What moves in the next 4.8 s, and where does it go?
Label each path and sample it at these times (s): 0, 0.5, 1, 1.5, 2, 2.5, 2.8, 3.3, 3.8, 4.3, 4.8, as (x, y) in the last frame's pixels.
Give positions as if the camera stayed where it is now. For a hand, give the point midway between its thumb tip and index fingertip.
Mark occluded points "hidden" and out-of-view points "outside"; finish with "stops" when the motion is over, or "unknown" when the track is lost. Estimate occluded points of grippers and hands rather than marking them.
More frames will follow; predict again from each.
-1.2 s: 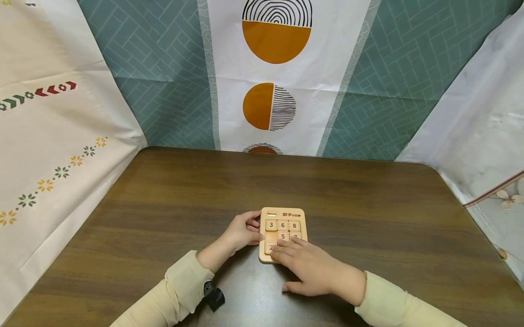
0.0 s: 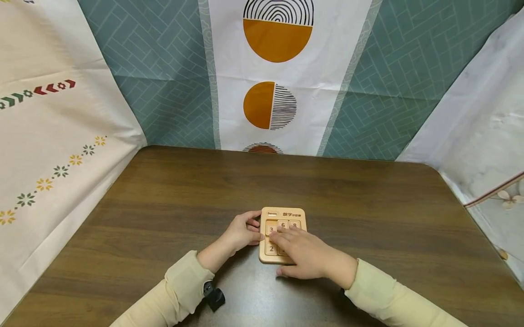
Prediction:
wooden tile number 6: (282, 225) (282, 225) (283, 225) (279, 225) (273, 225) stops
wooden tile number 7: (296, 236) (296, 236) (296, 236) (296, 236) (296, 236) (296, 236) (296, 236) (295, 236) (295, 236) (295, 235) (295, 226)
wooden tile number 8: (295, 225) (295, 225) hidden hidden hidden (295, 225) (293, 225) (283, 225) stops
right hand: (270, 255) (272, 260) (280, 246) (275, 245) (276, 241) (290, 242) (289, 242) (280, 242) (290, 251) (292, 252) (292, 244)

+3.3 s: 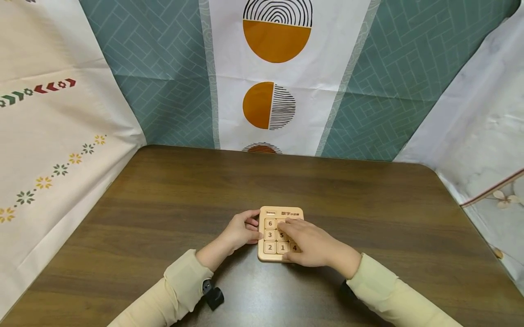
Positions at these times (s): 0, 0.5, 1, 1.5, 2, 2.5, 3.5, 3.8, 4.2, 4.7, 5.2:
wooden tile number 1: (282, 247) (282, 247) (282, 247) (282, 247) (282, 247) (282, 247) (282, 247) (289, 247) (294, 247) (295, 247) hidden
wooden tile number 4: (295, 248) (295, 248) (295, 248) (295, 248) (294, 247) (295, 242) (294, 235) stops
wooden tile number 7: (294, 235) (293, 235) (293, 234) (293, 224) stops
right hand: (279, 240) (289, 249) (291, 250) (291, 243) (292, 267) (293, 261) (282, 270) (287, 269) (293, 269) (290, 269) (273, 269)

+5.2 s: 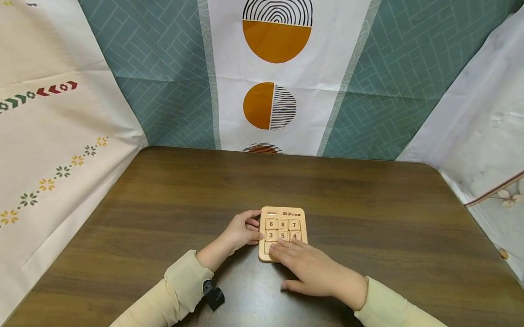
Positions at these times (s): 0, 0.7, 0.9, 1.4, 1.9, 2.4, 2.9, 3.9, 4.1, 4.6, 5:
wooden tile number 2: (271, 247) (283, 248) (284, 248) hidden hidden hidden (283, 253) stops
wooden tile number 3: (271, 235) (271, 235) (271, 235) (271, 235) (271, 243) (270, 248) stops
wooden tile number 6: (271, 223) (271, 223) (271, 223) (271, 223) (271, 223) (271, 223) (271, 223) (273, 228) (272, 230) (272, 240) (271, 239)
right hand: (273, 270) (287, 270) (288, 270) (271, 259) (270, 268) (271, 272) (268, 254) (269, 250) (269, 252) (270, 260) (275, 252)

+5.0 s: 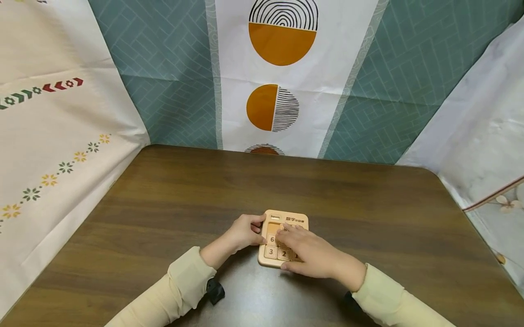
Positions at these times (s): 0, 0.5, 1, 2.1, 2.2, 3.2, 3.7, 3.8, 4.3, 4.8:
wooden tile number 7: hidden hidden hidden (296, 231) (294, 231) (285, 228) stops
wooden tile number 8: (285, 228) (285, 229) (274, 228) stops
right hand: (276, 252) (283, 247) (275, 249) (294, 248) (292, 247) (296, 250) (297, 259) (296, 257) (293, 254) (290, 254)

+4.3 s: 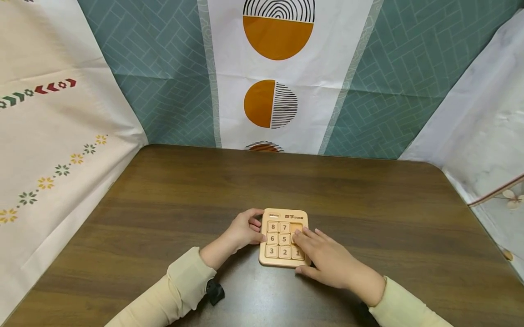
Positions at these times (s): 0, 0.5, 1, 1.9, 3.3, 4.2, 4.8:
wooden tile number 1: (298, 253) (298, 253) (298, 253) (297, 240) stops
wooden tile number 2: (285, 252) (285, 252) (285, 252) (285, 252) (297, 252) hidden hidden
wooden tile number 3: (272, 251) (272, 251) (272, 251) (272, 251) (272, 251) (285, 250) hidden
wooden tile number 4: (296, 239) (298, 236) (297, 228) stops
right hand: (293, 254) (290, 254) (288, 251) (289, 260) (289, 274) (283, 275) (270, 258)

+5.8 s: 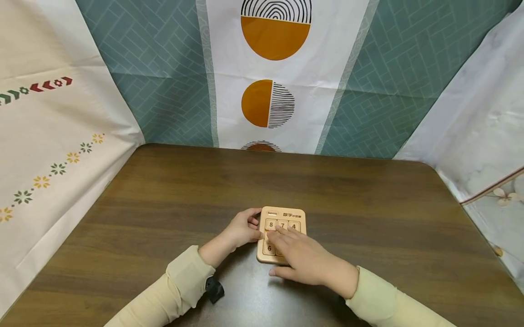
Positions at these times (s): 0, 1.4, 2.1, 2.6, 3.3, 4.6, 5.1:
wooden tile number 4: (294, 226) hidden hidden hidden (293, 227) (282, 225) (282, 225)
wooden tile number 7: (282, 225) (281, 225) (271, 225) stops
right hand: (267, 256) (276, 242) (265, 241) (274, 243) (289, 245) (289, 260) (289, 252)

